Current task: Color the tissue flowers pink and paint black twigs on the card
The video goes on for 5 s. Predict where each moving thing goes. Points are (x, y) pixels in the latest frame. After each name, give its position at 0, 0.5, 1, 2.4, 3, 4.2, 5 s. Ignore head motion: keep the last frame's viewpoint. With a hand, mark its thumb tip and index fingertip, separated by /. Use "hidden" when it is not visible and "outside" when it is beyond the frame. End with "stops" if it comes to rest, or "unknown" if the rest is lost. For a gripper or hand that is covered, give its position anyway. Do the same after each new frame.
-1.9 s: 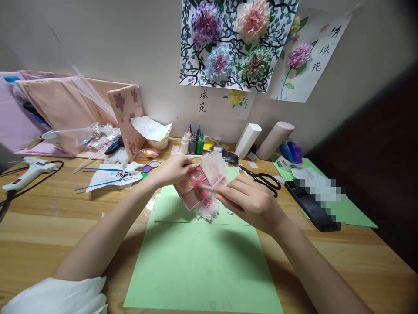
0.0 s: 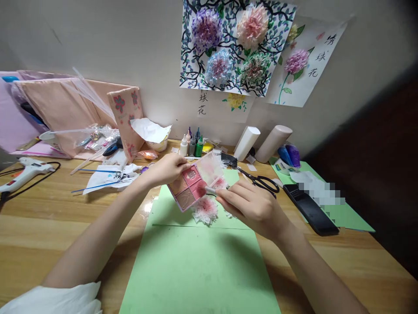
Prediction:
pink blush palette with clear lid: (193, 183) (188, 174) (184, 170) (195, 184) (193, 180) (193, 184) (187, 173)
white-handled makeup brush: (215, 193) (221, 196) (217, 193) (210, 187) (213, 190) (220, 206) (219, 197)
left hand: (192, 165)/(184, 174) (184, 159)/(177, 168) (179, 154)/(172, 164) (196, 166)/(187, 175) (192, 163)/(186, 172) (194, 170)/(184, 176) (185, 158)/(175, 167)
right hand: (222, 200)/(217, 197) (218, 193)/(218, 197) (212, 195)/(213, 198) (219, 199)/(210, 192) (220, 202)/(212, 197) (222, 209)/(213, 207) (215, 196)/(216, 201)

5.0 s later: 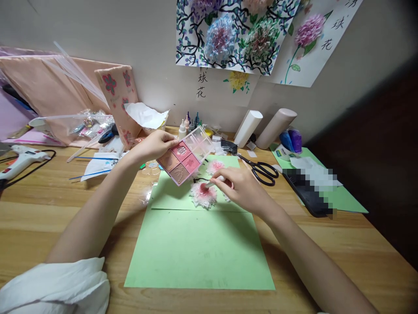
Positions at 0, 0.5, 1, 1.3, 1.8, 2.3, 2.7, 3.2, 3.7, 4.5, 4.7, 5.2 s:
pink blush palette with clear lid: (185, 159) (186, 162) (190, 168) (184, 167) (182, 163) (183, 164) (189, 169) (183, 164) (180, 161) (186, 167) (185, 166) (183, 162)
white-handled makeup brush: (217, 181) (217, 170) (212, 182) (209, 186) (212, 191) (217, 176) (207, 185) (210, 182) (216, 174) (209, 182) (214, 183) (220, 185)
left hand: (182, 143)/(173, 152) (186, 147)/(178, 156) (190, 151)/(181, 160) (186, 152)/(177, 160) (181, 147)/(172, 155) (182, 149)/(176, 157) (189, 153)/(179, 161) (182, 149)/(172, 157) (177, 146)/(169, 155) (187, 152)/(178, 160) (184, 151)/(175, 158) (182, 147)/(174, 156)
right hand: (213, 180)/(215, 185) (220, 171)/(216, 171) (212, 186)/(207, 183) (209, 189)/(207, 188) (209, 188)/(209, 192) (221, 176)/(219, 177) (209, 190)/(204, 184) (211, 184)/(208, 185) (215, 174)/(213, 175) (212, 186)/(208, 183) (215, 185)/(213, 186) (218, 181)/(221, 187)

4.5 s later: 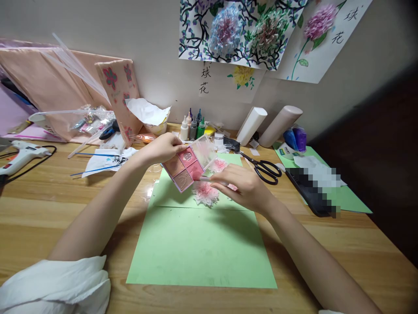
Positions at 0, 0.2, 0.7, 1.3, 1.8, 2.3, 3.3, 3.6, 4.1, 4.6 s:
pink blush palette with clear lid: (189, 165) (188, 163) (186, 160) (192, 168) (195, 170) (191, 163) (176, 147) (192, 151) (191, 138) (93, 192)
white-handled makeup brush: (212, 180) (218, 181) (223, 184) (224, 167) (220, 175) (227, 176) (242, 149) (236, 148) (243, 144) (213, 166)
left hand: (190, 149)/(180, 157) (187, 148)/(177, 156) (184, 144)/(176, 153) (192, 152)/(182, 159) (195, 154)/(184, 161) (190, 147)/(181, 156) (171, 132)/(168, 141) (187, 135)/(183, 146) (184, 124)/(180, 135) (72, 189)/(81, 190)
right hand: (215, 184)/(211, 181) (219, 183)/(217, 184) (221, 179)/(225, 185) (231, 166)/(228, 168) (221, 175)/(220, 177) (223, 174)/(225, 180) (252, 146)/(247, 147) (246, 151)/(243, 148) (251, 152)/(249, 148) (223, 162)/(222, 165)

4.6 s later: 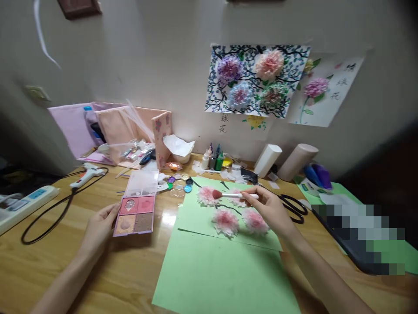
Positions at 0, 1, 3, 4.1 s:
pink blush palette with clear lid: (137, 206) (103, 206) (106, 203) (106, 203)
white-handled makeup brush: (235, 195) (114, 213) (126, 210) (126, 210)
green card with pink tissue flowers and black twigs: (229, 210) (229, 210) (245, 224) hidden
left hand: (126, 202)/(127, 203) (89, 204)/(99, 205) (197, 228)/(194, 220) unknown
right hand: (243, 192)/(243, 195) (114, 212)/(118, 213) (315, 253)/(317, 259) outside

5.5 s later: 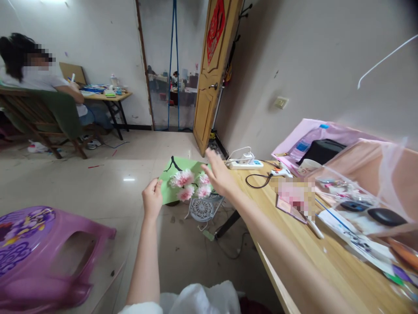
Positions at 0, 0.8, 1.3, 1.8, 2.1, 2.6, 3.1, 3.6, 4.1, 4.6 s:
green card with pink tissue flowers and black twigs: (187, 182) (188, 179) (186, 173) (184, 169) (189, 171) (200, 175) (192, 172) (195, 171) (207, 180) (218, 192)
left hand: (161, 181)/(158, 191) (163, 179)/(164, 185) (153, 178)/(155, 184) (151, 178)/(152, 180) (155, 178)/(156, 178) (170, 185)/(171, 182) (167, 185)/(166, 182) (165, 182)/(164, 177) (166, 184)/(167, 177) (169, 191)/(171, 182)
right hand: (203, 164)/(206, 147) (206, 157)/(207, 142) (239, 161)/(244, 151) (241, 153)/(224, 154) (231, 164)/(227, 164) (237, 167)/(237, 169) (237, 161)/(234, 162) (238, 182)/(233, 179) (262, 203)/(253, 194) (280, 225)/(263, 212)

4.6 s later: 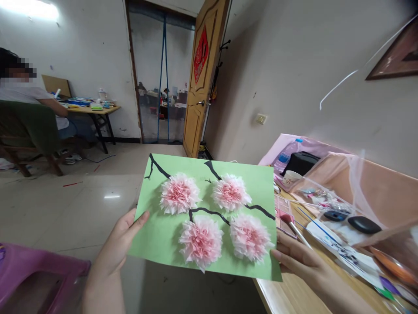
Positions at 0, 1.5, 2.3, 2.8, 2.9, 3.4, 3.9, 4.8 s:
left hand: (151, 215)/(155, 203) outside outside unknown
right hand: (271, 248)/(253, 233) outside unknown

